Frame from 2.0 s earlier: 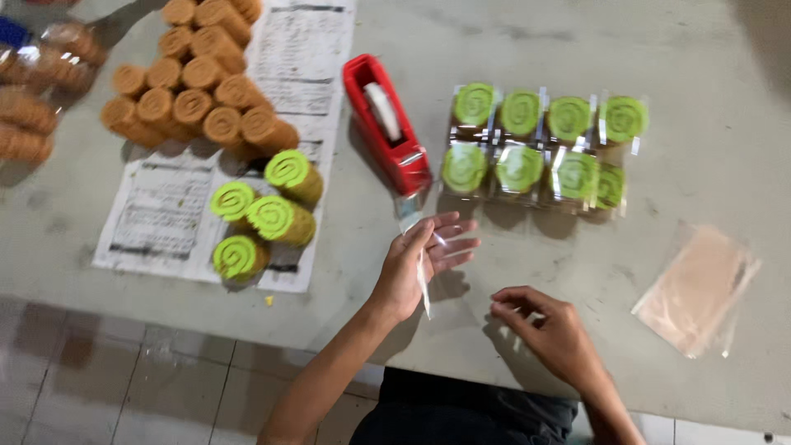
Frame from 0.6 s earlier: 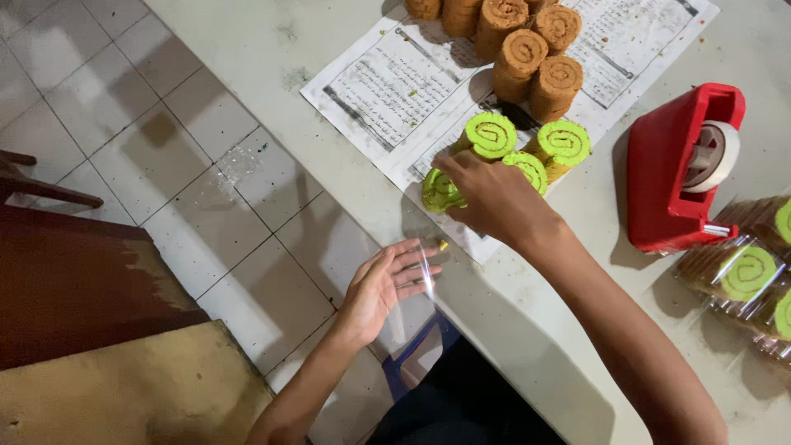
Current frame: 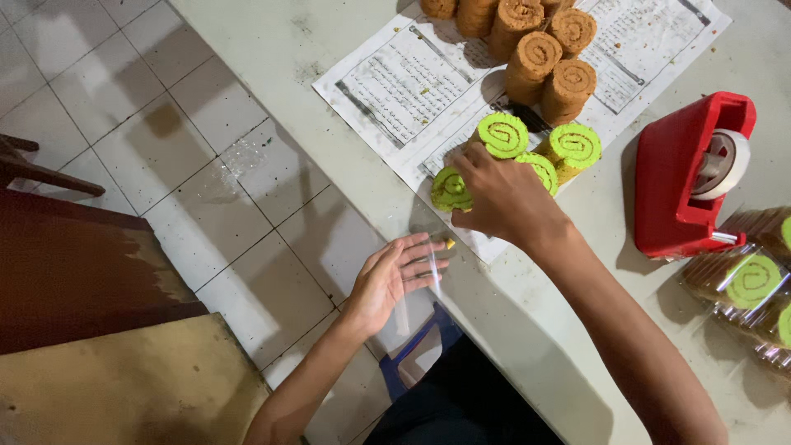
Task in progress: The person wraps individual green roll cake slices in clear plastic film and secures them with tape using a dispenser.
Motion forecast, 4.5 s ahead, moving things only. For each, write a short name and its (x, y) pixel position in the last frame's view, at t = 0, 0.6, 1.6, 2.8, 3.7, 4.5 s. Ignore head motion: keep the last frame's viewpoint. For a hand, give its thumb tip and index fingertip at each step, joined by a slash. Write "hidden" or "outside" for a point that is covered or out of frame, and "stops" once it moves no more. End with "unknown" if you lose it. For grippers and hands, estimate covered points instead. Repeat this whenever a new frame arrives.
green roll cake slice: (452, 189) (454, 200) (470, 284) (518, 298) (527, 305) (597, 321)
clear plastic film sheet: (417, 284) (418, 280) (456, 286) (510, 302) (527, 307) (591, 320)
left hand: (399, 240)/(428, 233) (402, 235)/(431, 234) (436, 235)/(466, 246) (492, 260)/(524, 257) (510, 273)/(526, 273) (593, 308)/(591, 292)
right hand: (448, 218)/(460, 165) (454, 232)/(453, 170) (485, 312)/(472, 262) (529, 320)/(530, 316) (530, 308)/(562, 272) (630, 299)/(629, 286)

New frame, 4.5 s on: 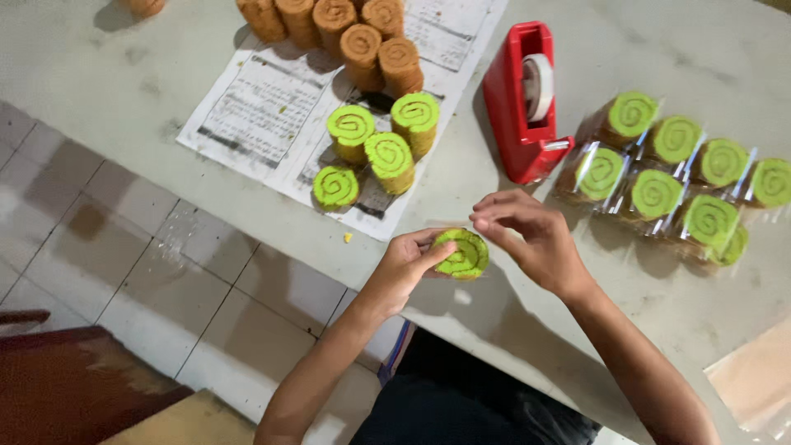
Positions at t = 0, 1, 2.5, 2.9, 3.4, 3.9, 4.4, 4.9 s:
green roll cake slice: (460, 253) (548, 238) (547, 224) (500, 190) stops
clear plastic film sheet: (461, 255) (546, 235) (548, 222) (502, 188) stops
piece of clear tape: hidden hidden hidden hidden (548, 136) (560, 129) (563, 145) (554, 146)
left hand: (458, 244)/(463, 231) (553, 232)/(559, 210) (543, 226)/(541, 213) (497, 191)/(496, 180) stops
right hand: (478, 224)/(475, 213) (556, 245)/(563, 232) (566, 240)/(578, 198) (586, 123)/(583, 117) (558, 129)/(556, 142) (574, 118)/(562, 133) (567, 145)/(561, 168) (553, 150)/(557, 168)

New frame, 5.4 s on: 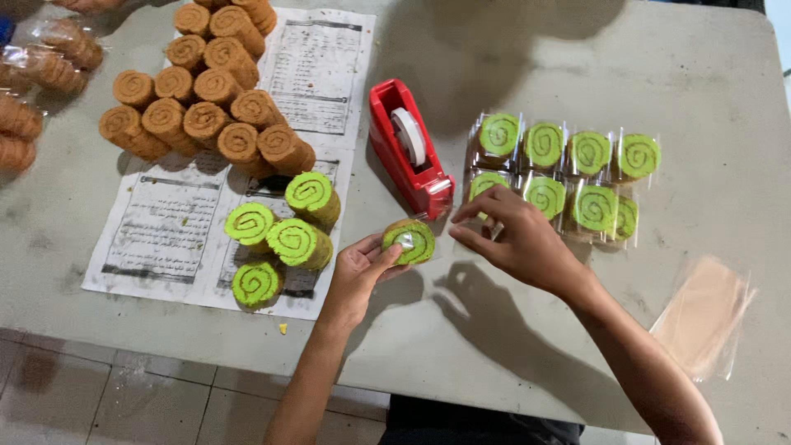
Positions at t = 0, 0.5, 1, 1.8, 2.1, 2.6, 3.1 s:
green roll cake slice: (408, 242) (518, 240) (587, 258) (592, 260) (586, 254) (568, 242) (599, 260)
clear plastic film sheet: (409, 240) (517, 238) (587, 257) (592, 258) (586, 253) (569, 241) (599, 260)
piece of clear tape: (449, 222) (543, 260) (603, 273) (599, 264) hidden hidden hidden
left hand: (404, 246)/(404, 233) (516, 243)/(510, 227) (575, 260)/(568, 246) (583, 265)/(575, 249) (575, 259)/(567, 244) (563, 245)/(553, 231) (581, 273)/(575, 260)
right hand: (453, 230)/(456, 217) (551, 269)/(543, 253) (610, 284)/(609, 243) (602, 266)/(617, 246) (599, 269)/(617, 242) (585, 271)/(600, 239) (605, 274)/(624, 251)

